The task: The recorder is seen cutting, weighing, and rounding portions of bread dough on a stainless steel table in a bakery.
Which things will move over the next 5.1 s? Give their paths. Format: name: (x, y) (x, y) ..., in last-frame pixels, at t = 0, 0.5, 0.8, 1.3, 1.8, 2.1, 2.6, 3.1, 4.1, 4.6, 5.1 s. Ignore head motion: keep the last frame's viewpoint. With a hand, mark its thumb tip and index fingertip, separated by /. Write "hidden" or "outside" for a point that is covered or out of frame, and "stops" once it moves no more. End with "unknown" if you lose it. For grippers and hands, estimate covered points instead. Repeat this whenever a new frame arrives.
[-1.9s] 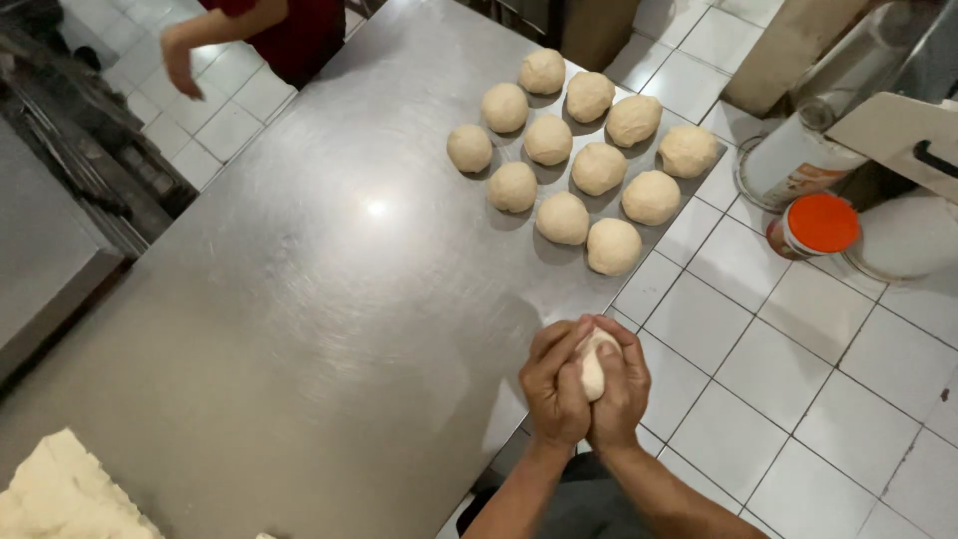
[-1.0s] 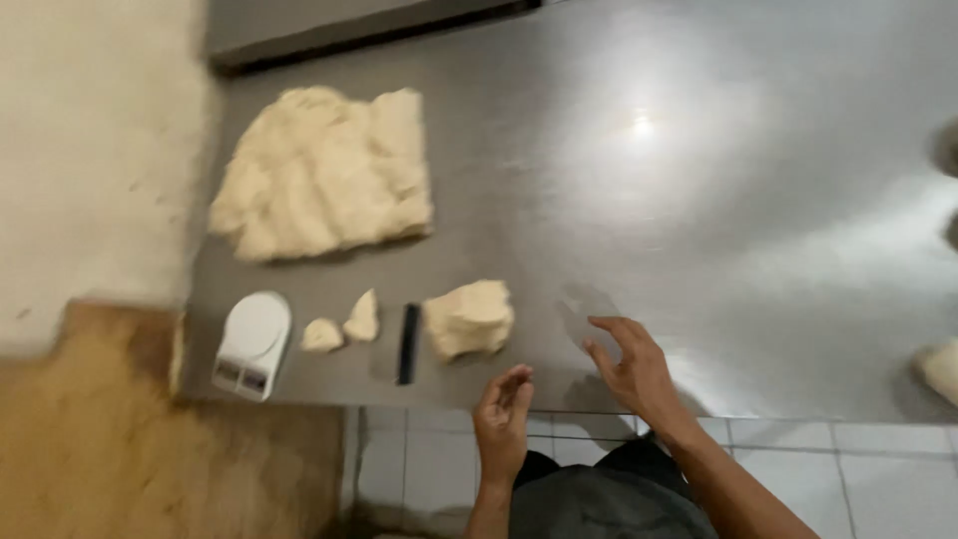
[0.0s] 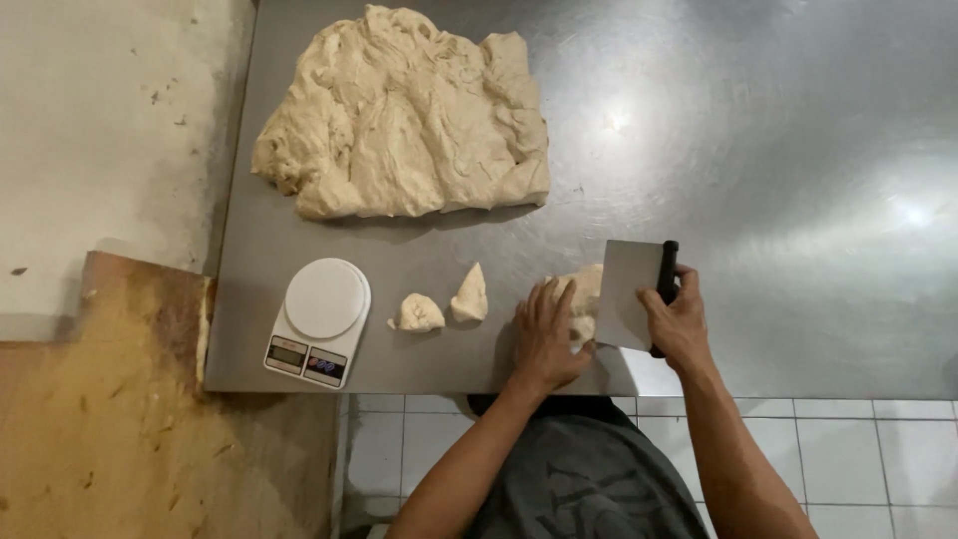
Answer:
metal dough scraper with black handle: (638, 295) (618, 268) (588, 270) (578, 285) (578, 285) (502, 318) (425, 329) (377, 328) (491, 280) (507, 320) (358, 327)
dough portion: hidden hidden (571, 302) (388, 298) (314, 291) stops
thick dough chunk: (581, 302) (617, 290) (623, 283) stops
small roundish dough lump: (419, 313) (419, 313) (419, 313) (419, 313) (419, 313) (416, 309) (381, 311) (368, 314) (332, 320) stops
left hand: (591, 343)/(569, 281) (600, 323)/(586, 261) (571, 326)/(565, 284) (408, 332)/(375, 256) (366, 330)/(371, 285) (400, 331)/(391, 296) (372, 344)/(366, 328) (339, 336)/(328, 324) (411, 328)/(405, 313) (400, 337)/(395, 326) (323, 327)/(318, 322)
right hand: (641, 289)/(664, 271) (615, 291)/(638, 276) (586, 295)/(601, 281) (580, 296)/(604, 272) (571, 286)/(605, 274) (499, 315)/(523, 295) (424, 330)/(446, 298) (379, 331)/(395, 295) (483, 285)/(505, 265) (505, 316)/(527, 300) (362, 327)/(376, 295)

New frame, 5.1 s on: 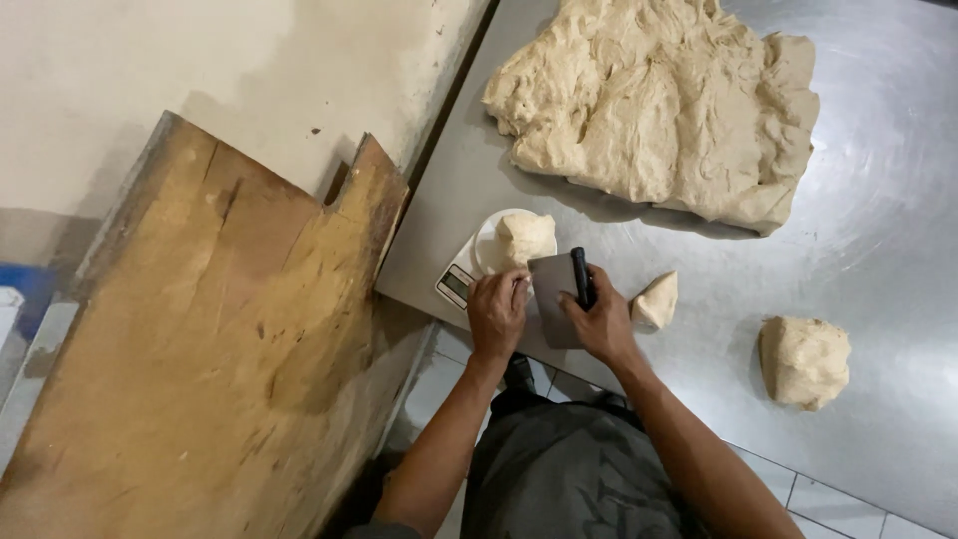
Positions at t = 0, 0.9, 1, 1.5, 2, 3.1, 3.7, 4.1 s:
metal dough scraper with black handle: (560, 295) (716, 356) (715, 357) (703, 348) stops
dough portion: (524, 240) (524, 240) (524, 240) (524, 240) (524, 240) (524, 240) (502, 226) (633, 267)
left hand: (526, 281)/(524, 274) (608, 307)/(603, 277) (581, 273)/(559, 225) (540, 291)/(527, 266) (529, 285)/(527, 278) (607, 305)/(602, 283) (487, 208)/(486, 206) (596, 265)/(611, 257)
right hand: (561, 297)/(582, 271) (720, 353)/(748, 347) (714, 357)/(761, 351) (695, 360)/(764, 341) (558, 300)/(549, 268) (701, 338)/(706, 324) (597, 282)/(595, 267) (644, 262)/(636, 262)

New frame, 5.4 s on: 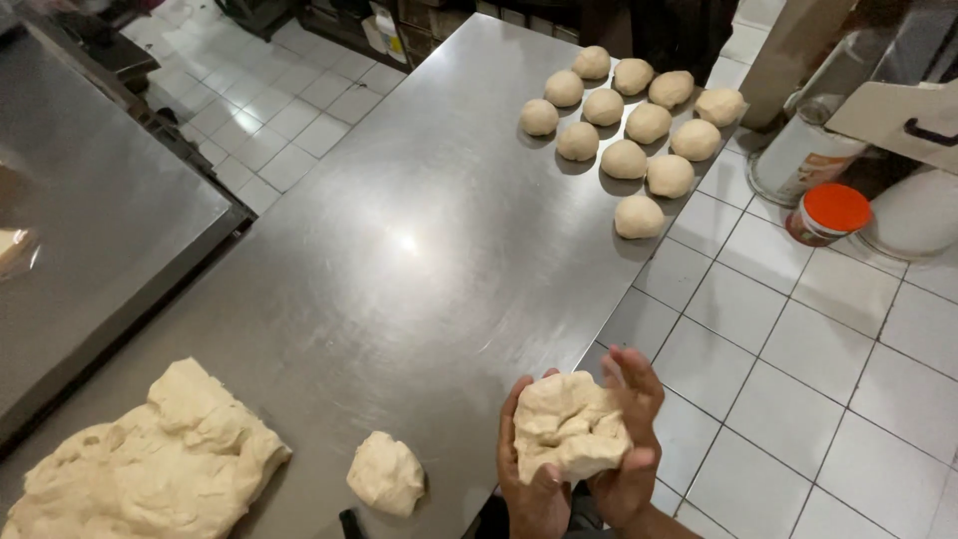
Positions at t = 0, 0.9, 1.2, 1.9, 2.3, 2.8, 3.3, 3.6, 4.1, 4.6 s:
metal dough scraper with black handle: (349, 524) (349, 524) (349, 524) (349, 524) (349, 524) (375, 533) (392, 376) (372, 421) (360, 448) (387, 438)
dough portion: (569, 428) (516, 254) (546, 230) (601, 143) (618, 185) hidden hidden hidden hidden hidden
thick dough chunk: (386, 473) (386, 473) (386, 473) (386, 473) (386, 473) (386, 473) (396, 443) (411, 436) (406, 473) outside
left hand: (552, 460)/(534, 378) (534, 265)/(518, 232) (527, 232)/(527, 225) (575, 199)/(556, 190) (510, 412)/(499, 408) outside (440, 434)/(353, 456) (438, 441)/(370, 438) (425, 474)/(388, 464) outside
right hand: (638, 462)/(600, 396) (535, 248)/(515, 229) (590, 209)/(566, 187) (591, 170)/(596, 155) (509, 284)/(501, 270) (381, 522)/(401, 493) (395, 379)/(404, 352) (396, 417)/(390, 396) (388, 441)/(385, 428) (393, 441)/(404, 410)

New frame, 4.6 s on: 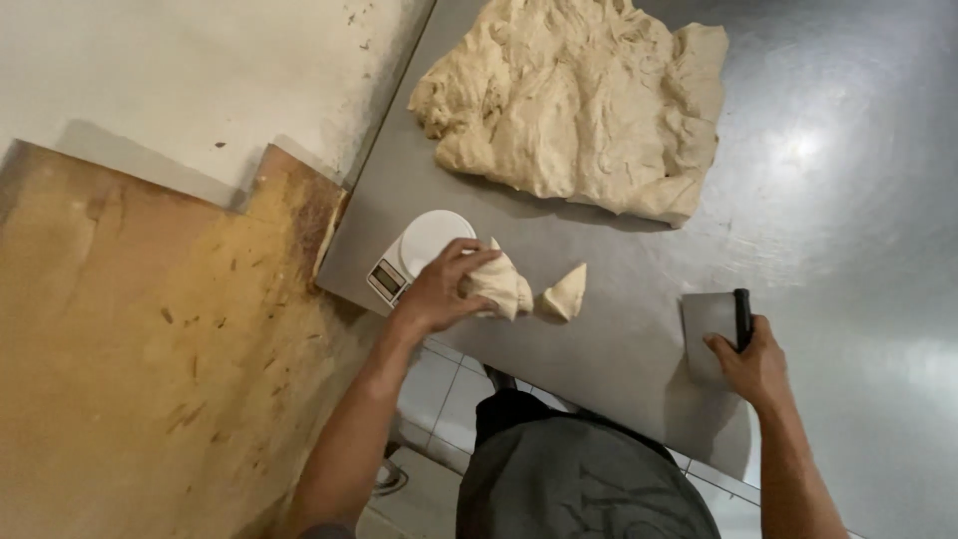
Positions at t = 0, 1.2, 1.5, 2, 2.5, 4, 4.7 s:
metal dough scraper with black handle: (716, 332) (525, 300) (510, 295) (470, 280) (467, 257) (520, 295) (605, 322)
thick dough chunk: (495, 281) (437, 242) (437, 242) (437, 242) (437, 242) (437, 242) (435, 223)
small roundish dough lump: hidden (479, 279) (498, 267) (498, 267) (498, 267) (493, 283) (496, 287)
left hand: (493, 309)/(497, 252) (493, 312)/(493, 275) (446, 282)/(453, 268) (442, 276)/(442, 263) (446, 271)/(439, 261) (502, 291)/(503, 289) (439, 229)/(423, 211)
right hand: (709, 336)/(740, 330) (529, 302)/(553, 284) (517, 298)/(537, 283) (476, 287)/(499, 267) (470, 282)/(492, 261) (524, 304)/(549, 283) (608, 321)/(640, 322)

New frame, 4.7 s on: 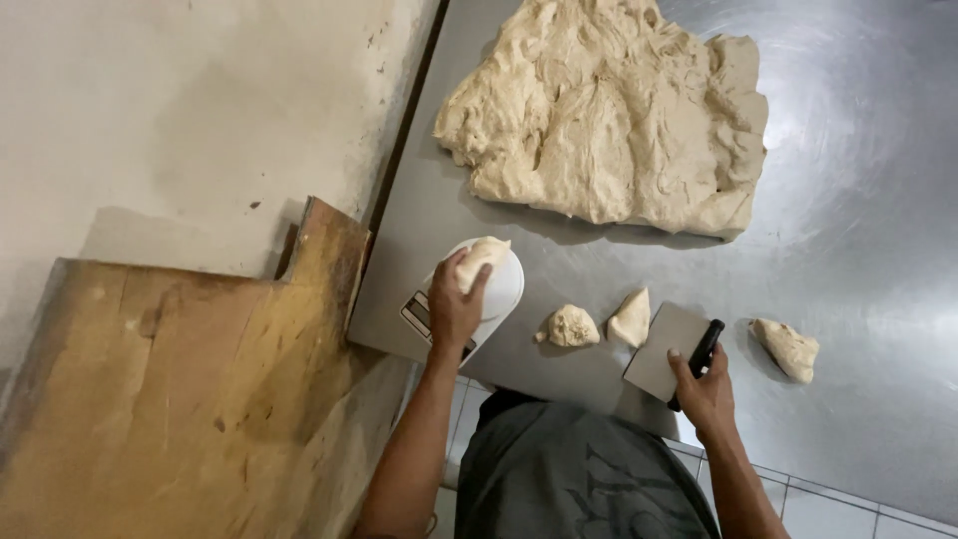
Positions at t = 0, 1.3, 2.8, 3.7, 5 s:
metal dough scraper with black handle: (674, 353) hidden hidden outside (793, 407)
thick dough chunk: (481, 262) (756, 408) outside outside hidden
left hand: (489, 269)/(463, 249) (716, 369)/(708, 376) outside outside (606, 353)/(612, 308)
right hand: (674, 351)/(701, 346) (803, 479)/(834, 432) outside outside (706, 350)/(721, 331)

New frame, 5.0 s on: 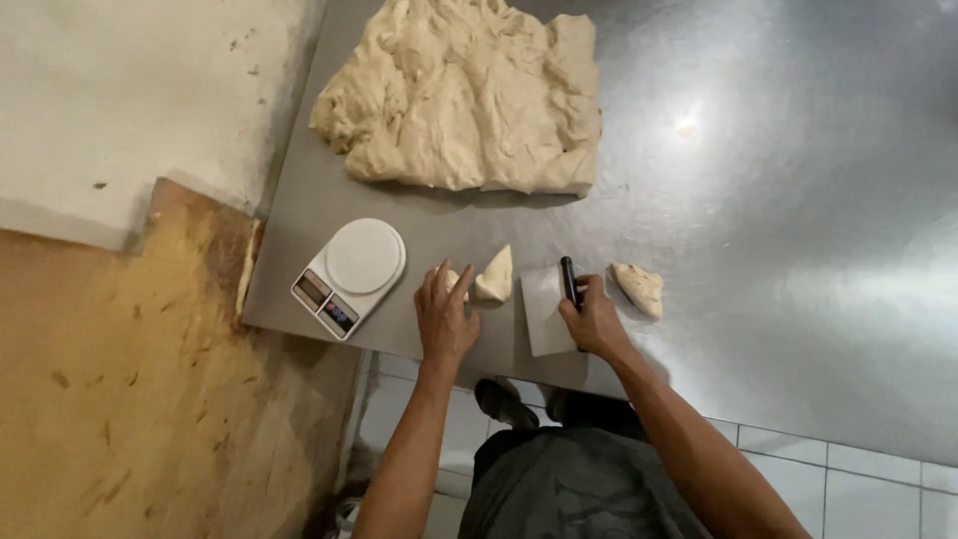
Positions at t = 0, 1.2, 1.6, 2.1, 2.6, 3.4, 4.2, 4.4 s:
metal dough scraper with black handle: (551, 307) (654, 282) (703, 312) (589, 277) (376, 251) (454, 268) (452, 253) (459, 247)
small roundish dough lump: (452, 283) (453, 270) (416, 259) (367, 244) (364, 249) (376, 254) (382, 254) (380, 264)
small triangular dough piece: (495, 277) (458, 208) hidden hidden hidden hidden hidden hidden
left hand: (474, 313)/(469, 268) (469, 262)/(438, 228) (400, 272)/(389, 231) (383, 269)/(380, 244) (339, 243)/(337, 230) (453, 294)/(461, 278) (369, 257)/(346, 235) (326, 255)/(332, 244)
right hand: (568, 299)/(584, 280) (655, 294)/(672, 294) (729, 313)/(753, 325) (631, 278)/(642, 276) (471, 270)/(471, 261) (526, 270)/(527, 263) (521, 262)/(525, 256) (526, 258)/(529, 256)

